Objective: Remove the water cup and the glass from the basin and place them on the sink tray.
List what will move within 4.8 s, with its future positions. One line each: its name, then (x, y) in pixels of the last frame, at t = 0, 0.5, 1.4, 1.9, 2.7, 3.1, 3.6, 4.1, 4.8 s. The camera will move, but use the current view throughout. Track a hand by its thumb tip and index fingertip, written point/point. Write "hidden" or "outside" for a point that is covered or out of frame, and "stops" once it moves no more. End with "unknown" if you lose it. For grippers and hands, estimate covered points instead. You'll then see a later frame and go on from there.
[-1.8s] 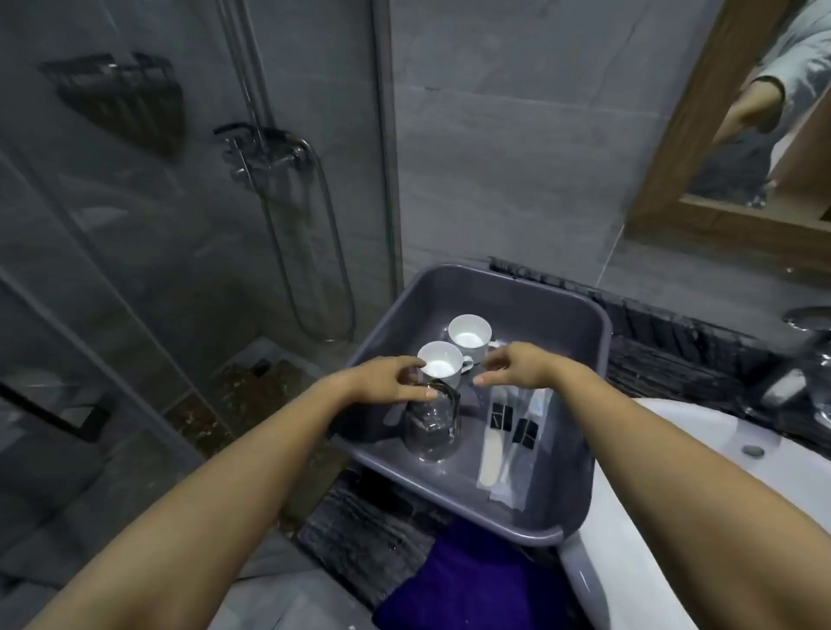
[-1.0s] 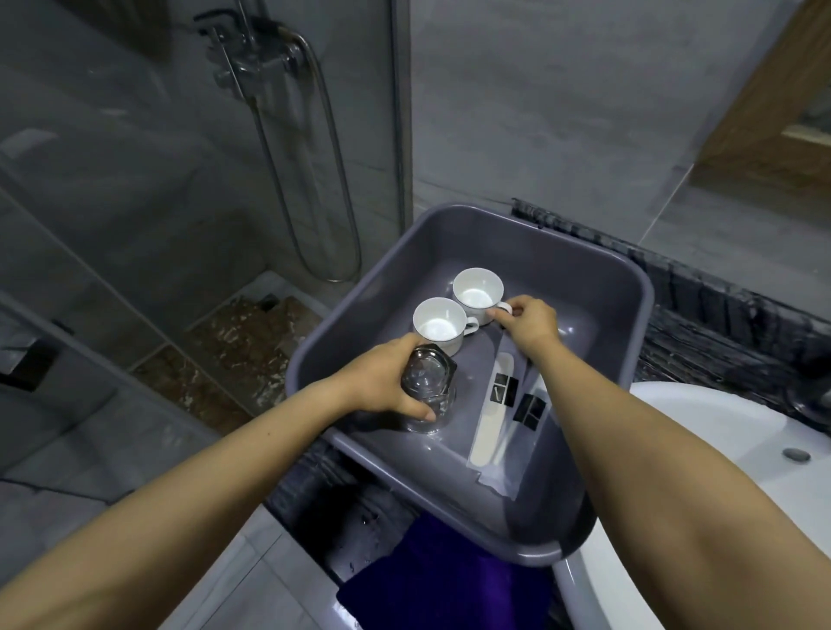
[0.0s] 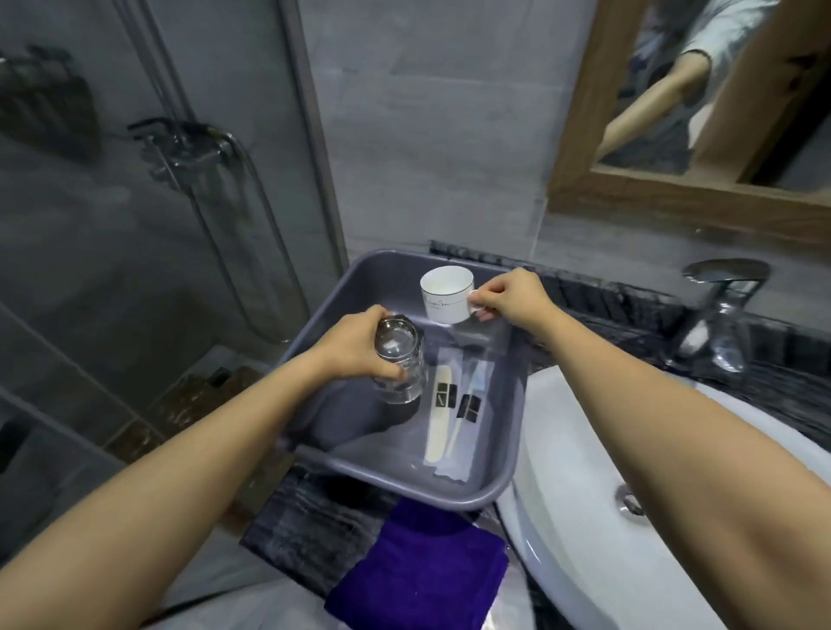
clear drinking glass: (400, 357) (549, 316) outside outside outside outside stops
white cup with handle: (447, 294) (634, 259) outside outside outside outside outside outside outside
left hand: (406, 377)/(395, 327) (558, 338)/(545, 276) outside outside outside outside outside outside outside
right hand: (474, 298)/(477, 307) (680, 271)/(670, 282) outside outside outside outside outside outside outside

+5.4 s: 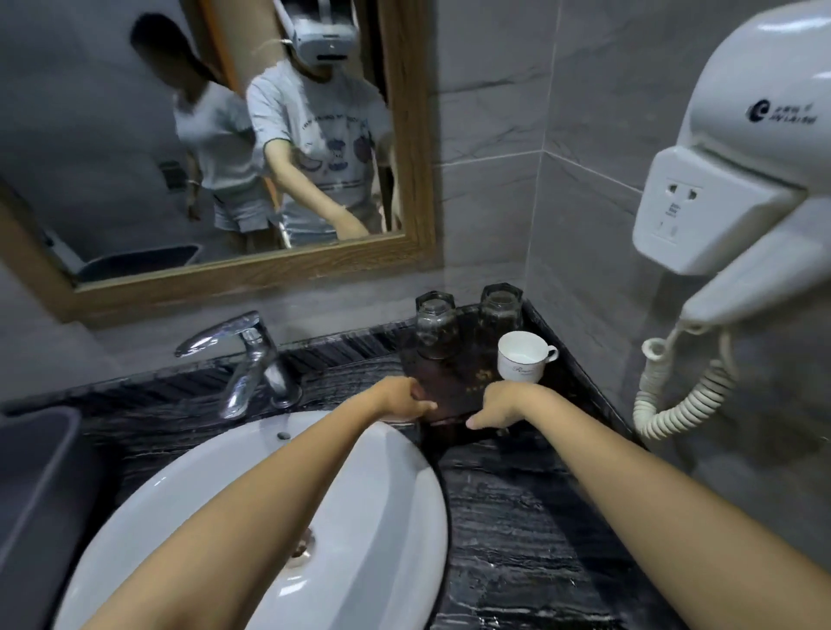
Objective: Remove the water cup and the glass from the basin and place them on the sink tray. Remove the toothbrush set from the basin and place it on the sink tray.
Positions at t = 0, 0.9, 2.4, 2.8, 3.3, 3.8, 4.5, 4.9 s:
white cup with handle: hidden outside outside outside outside outside (113, 343) (346, 343)
wrapped cream comb packet: hidden (5, 623) (5, 623) (6, 613) outside outside (160, 371) (407, 364)
wrapped toothbrush packet: hidden hidden (48, 606) (48, 607) (35, 613) outside (221, 382) (450, 388)
left hand: (435, 403)/(419, 400) outside outside outside outside outside (156, 348)/(122, 311) (377, 352)/(347, 314)
right hand: (466, 421)/(495, 424) (55, 503)/(88, 494) (19, 538)/(13, 540) (42, 529)/(31, 531) (17, 542)/(26, 532) outside (199, 309)/(190, 304) (426, 311)/(424, 304)

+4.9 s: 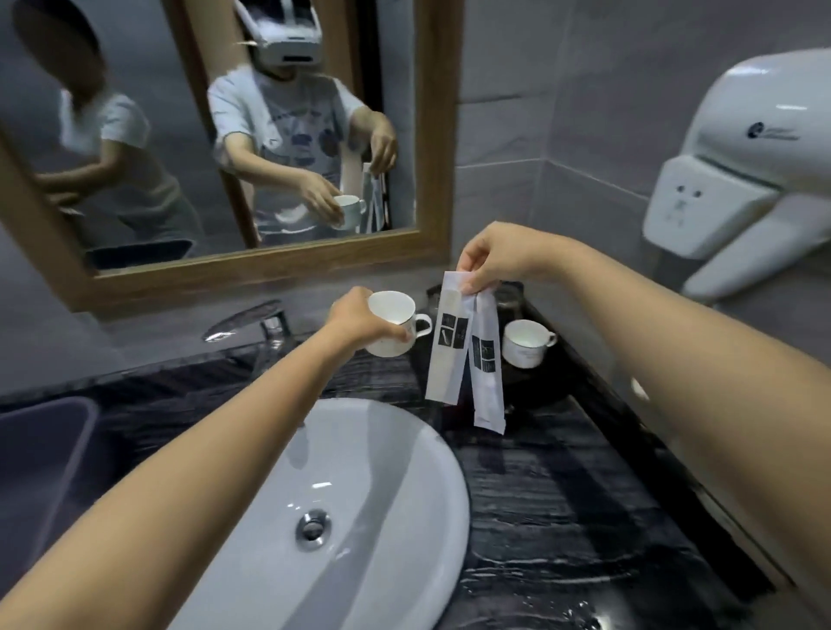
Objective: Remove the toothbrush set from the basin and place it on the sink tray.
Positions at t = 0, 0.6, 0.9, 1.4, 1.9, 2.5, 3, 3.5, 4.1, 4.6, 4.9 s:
white cup with handle: (391, 322) (463, 350) (463, 351) (463, 353) (471, 353) stops
wrapped cream comb packet: (451, 338) (526, 368) (525, 370) (524, 371) (514, 370) (472, 366) (445, 374) (447, 378) (475, 407) (495, 414) (498, 410)
wrapped toothbrush packet: (487, 360) (561, 387) (560, 388) (559, 389) (552, 383) (502, 369) (476, 373) (480, 377) (511, 402) (532, 413) (535, 408)
dark tray drawer with knob: (514, 403) (514, 403) (514, 403) (514, 403) (514, 403) (514, 403) (508, 395) (514, 405) (546, 451) (561, 471) (557, 473)
left hand: (411, 333)/(376, 300) (479, 358)/(444, 333) (481, 360)/(441, 335) (483, 364)/(443, 339) (520, 349)/(527, 340) (488, 347)/(484, 351) (454, 349)/(452, 356) (456, 352)/(454, 356) (486, 375)/(481, 375) (508, 385)/(506, 382) (508, 380)/(507, 378)
right hand: (463, 293)/(461, 286) (537, 332)/(537, 326) (536, 338)/(533, 331) (535, 341)/(535, 332) (522, 334)/(520, 327) (490, 298)/(489, 303) (504, 401)/(517, 405) (515, 414)/(520, 414) (545, 459)/(551, 461) (559, 481)/(565, 484) (535, 418)/(531, 419)

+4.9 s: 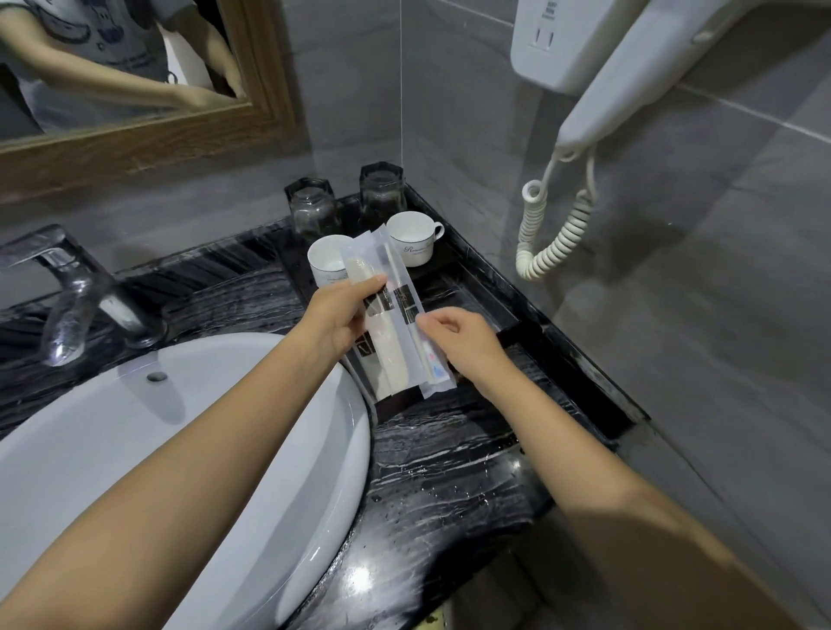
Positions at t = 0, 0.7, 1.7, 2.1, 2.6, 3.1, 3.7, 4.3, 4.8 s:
wrapped cream comb packet: (380, 318) (349, 304) (379, 296) (393, 292) (404, 287) (421, 309) (405, 315) (412, 317) (412, 317)
wrapped toothbrush packet: (409, 309) (458, 327) (442, 309) (431, 289) stops
left hand: (388, 283)/(386, 280) (352, 281)/(358, 285) (370, 297)/(376, 298) (380, 290)/(385, 291) (360, 284)/(362, 286) (342, 317)/(334, 300) stops
right hand: (420, 319)/(418, 321) (462, 334)/(463, 335) (465, 317)/(463, 317) (414, 303)/(415, 318) (412, 320)/(411, 320) (430, 327)/(440, 322) (427, 345)/(427, 342) (432, 325)/(437, 327) (448, 373)/(461, 371)

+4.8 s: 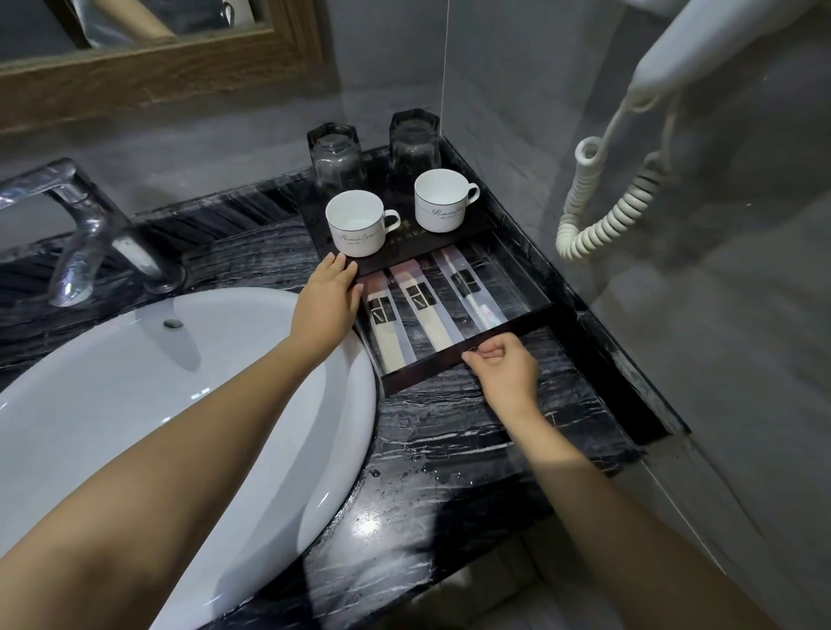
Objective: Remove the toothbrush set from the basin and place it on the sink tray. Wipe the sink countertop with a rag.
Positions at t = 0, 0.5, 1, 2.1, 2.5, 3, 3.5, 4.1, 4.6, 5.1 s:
dark tray drawer with knob: (470, 348) (449, 309) (432, 279) (418, 271) stops
purple rag: hidden hidden hidden hidden hidden hidden outside outside outside (141, 602)
left hand: (356, 285)/(351, 267) (365, 285)/(351, 260) (371, 295)/(348, 259) (373, 307)/(350, 264) (306, 342)/(292, 314) (134, 439)/(145, 418) outside outside outside (171, 548)/(167, 537)
right hand: (465, 352)/(480, 351) (448, 316)/(454, 312) (433, 288)/(438, 284) (417, 281)/(430, 270) (368, 335)/(383, 304) (178, 424)/(204, 396) outside outside outside (218, 500)/(211, 484)

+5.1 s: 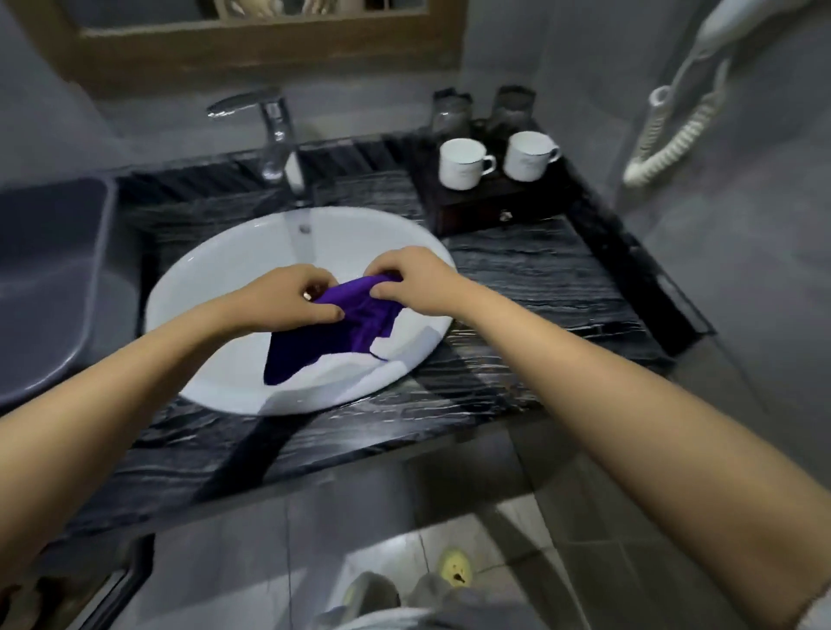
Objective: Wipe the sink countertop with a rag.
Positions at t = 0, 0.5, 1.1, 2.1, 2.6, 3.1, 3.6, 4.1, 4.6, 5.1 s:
purple rag: (338, 322) (537, 260) (578, 261) (538, 248) (517, 281) (521, 305) (552, 308) (613, 311) (560, 339) (506, 345)
left hand: (343, 314)/(339, 310) (532, 243)/(532, 246) (516, 239)/(518, 222) (454, 259)/(438, 238) (455, 266)/(444, 240) (460, 299)/(451, 268) (465, 302)/(451, 272) (464, 303)/(450, 273) (465, 304)/(451, 273) (449, 313)/(441, 281)
right hand: (375, 291)/(366, 287) (567, 243)/(555, 236) (598, 261)/(596, 251) (514, 246)/(515, 230) (497, 283)/(483, 267) (502, 308)/(483, 293) (551, 293)/(541, 277) (589, 307)/(590, 284) (524, 330)/(546, 310) (476, 345)/(492, 301)

